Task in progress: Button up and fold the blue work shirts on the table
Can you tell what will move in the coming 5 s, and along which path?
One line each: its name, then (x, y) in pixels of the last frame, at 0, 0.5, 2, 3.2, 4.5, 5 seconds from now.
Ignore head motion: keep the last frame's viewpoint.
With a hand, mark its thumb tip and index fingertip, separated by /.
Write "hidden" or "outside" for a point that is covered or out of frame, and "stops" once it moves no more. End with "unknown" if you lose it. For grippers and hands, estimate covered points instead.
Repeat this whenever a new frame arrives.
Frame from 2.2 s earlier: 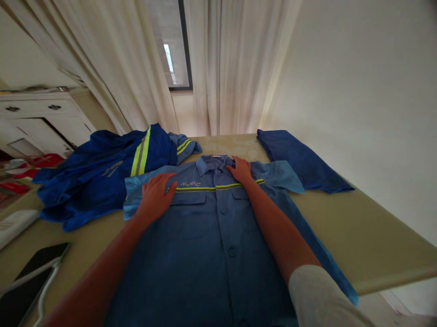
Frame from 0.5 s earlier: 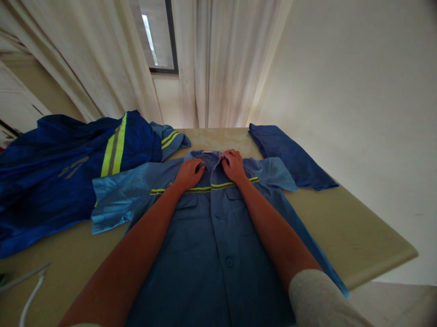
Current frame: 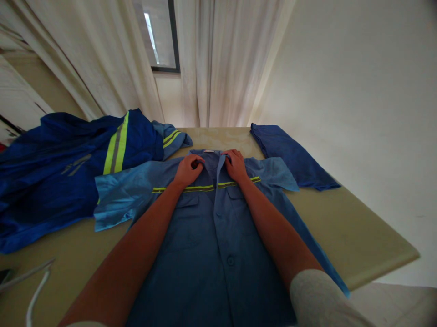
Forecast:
light blue work shirt with thin yellow stripes: (218, 229) (219, 229) (219, 229) (220, 229) (219, 228) (213, 241)
left hand: (201, 165)/(203, 163) (205, 163)/(208, 164) (207, 166)/(210, 166) (211, 171)/(211, 170) (197, 160)/(201, 154) (185, 186)/(198, 175)
right hand: (225, 156)/(220, 154) (216, 164)/(216, 161) (220, 165)/(216, 163) (216, 167)/(215, 166) (225, 163)/(225, 145) (247, 180)/(237, 178)

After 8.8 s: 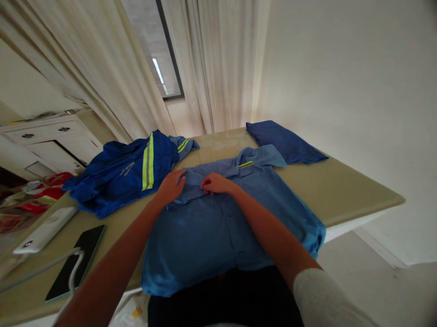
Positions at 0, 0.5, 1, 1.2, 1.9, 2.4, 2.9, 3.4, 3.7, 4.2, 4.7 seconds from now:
light blue work shirt with thin yellow stripes: (221, 216) (220, 220) (225, 216) (226, 216) (232, 211) (232, 215) (229, 211) stops
left hand: (183, 177)/(186, 171) (187, 172)/(180, 168) (196, 178)/(188, 171) (200, 175)/(196, 166) (243, 160)/(246, 158) (249, 160)/(249, 161) (240, 150)/(245, 153) (238, 161)/(240, 161) (238, 157)/(237, 161) (233, 161)/(232, 164) (240, 159)/(236, 157)
right hand: (204, 189)/(201, 191) (210, 179)/(207, 181) (266, 149)/(273, 146) (275, 158)/(286, 156) (283, 156)/(280, 150) (278, 156)/(272, 149) (258, 168)/(253, 156) (263, 155)/(263, 158) (258, 169)/(261, 166) (259, 171)/(263, 167) (261, 174)/(259, 167)

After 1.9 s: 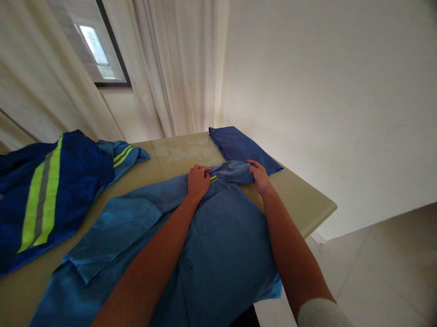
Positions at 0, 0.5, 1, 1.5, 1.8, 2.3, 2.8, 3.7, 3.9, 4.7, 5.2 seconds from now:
light blue work shirt with thin yellow stripes: (195, 241) (195, 248) (189, 249) (188, 249) (188, 248) (188, 249) (187, 248) (187, 250) (186, 251) (187, 249) (184, 259)
left hand: (206, 174)/(210, 171) (213, 174)/(213, 174) (202, 163)/(209, 165) (200, 175)/(203, 175) (200, 171)/(200, 175) (195, 176)/(194, 178) (203, 173)/(198, 170) (206, 173)/(205, 178) (205, 175)/(206, 177) (202, 172)/(203, 171) (197, 199)/(198, 182)
right hand: (247, 168)/(244, 161) (243, 169)/(237, 161) (224, 189)/(217, 173) (229, 170)/(228, 173) (223, 186)/(226, 180) (224, 186)/(228, 181) (227, 191)/(224, 181) (206, 208)/(203, 181) (214, 196)/(205, 192) (204, 194)/(203, 183) (204, 195)/(204, 181)

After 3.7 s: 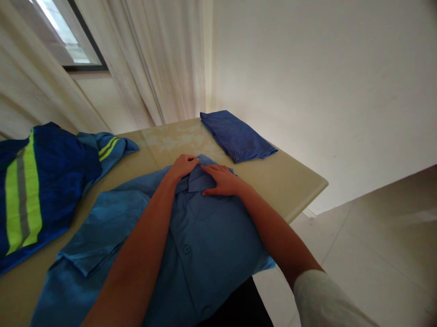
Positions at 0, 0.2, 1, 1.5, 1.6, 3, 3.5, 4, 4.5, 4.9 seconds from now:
light blue work shirt with thin yellow stripes: (186, 234) (185, 235) (186, 233) (184, 245) (183, 246) (149, 262) (160, 213) (159, 259) (162, 282) (160, 281)
left hand: (199, 160)/(199, 165) (199, 161)/(200, 163) (196, 159)/(196, 158) (192, 186)/(191, 169) (179, 192)/(171, 176) outside (59, 287)/(51, 274) outside outside (36, 292)/(31, 276)
right hand: (202, 194)/(197, 168) (209, 182)/(199, 179) (199, 181)/(197, 170) (199, 182)/(198, 168) (199, 182)/(198, 170) (269, 150)/(256, 157) (236, 185)/(242, 171) (251, 223)/(254, 194) (247, 203)/(250, 187) (230, 188)/(228, 174)

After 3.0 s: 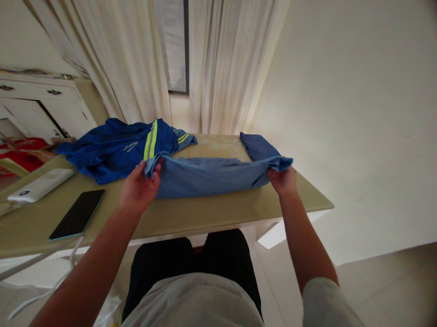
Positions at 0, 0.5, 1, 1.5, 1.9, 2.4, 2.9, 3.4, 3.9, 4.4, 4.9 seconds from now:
light blue work shirt with thin yellow stripes: (215, 175) (207, 176) (206, 193) (203, 204) (202, 205) (203, 205) (207, 208) (222, 198) (273, 152) (266, 152) (266, 152)
royal blue work shirt with wide reflective stripe: (123, 150) (123, 150) (123, 150) (123, 150) (123, 150) (123, 150) (123, 150) (123, 150) (123, 150) (123, 150) (148, 152)
left hand: (146, 162)/(152, 159) (161, 186)/(155, 183) (146, 209)/(138, 200) (144, 197)/(140, 194) (156, 183)/(153, 177) (171, 175)/(170, 170) (192, 177)/(190, 177) (220, 167)/(217, 170) (254, 159)/(256, 163) (175, 157)/(170, 151) (188, 143)/(192, 145)
right hand: (281, 156)/(273, 160) (255, 180)/(262, 175) (259, 205)/(267, 189) (260, 190)/(265, 184) (251, 176)/(252, 170) (240, 175)/(239, 165) (240, 189)/(238, 185) (269, 188)/(261, 182) (263, 119)/(259, 120) (226, 165)/(224, 161) (227, 151)/(217, 158)

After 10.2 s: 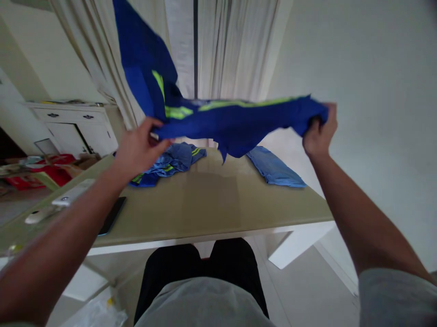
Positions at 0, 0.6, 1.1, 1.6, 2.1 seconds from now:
royal blue work shirt with wide reflective stripe: (212, 114) (212, 192) (213, 197) (237, 241) (218, 213)
left hand: (171, 140)/(161, 127) (184, 234)/(182, 226) (176, 231)/(187, 226) unknown
right hand: (309, 131)/(303, 121) (292, 218)/(278, 206) (258, 229)/(237, 217) (347, 198)/(325, 170) (246, 152)/(244, 144)

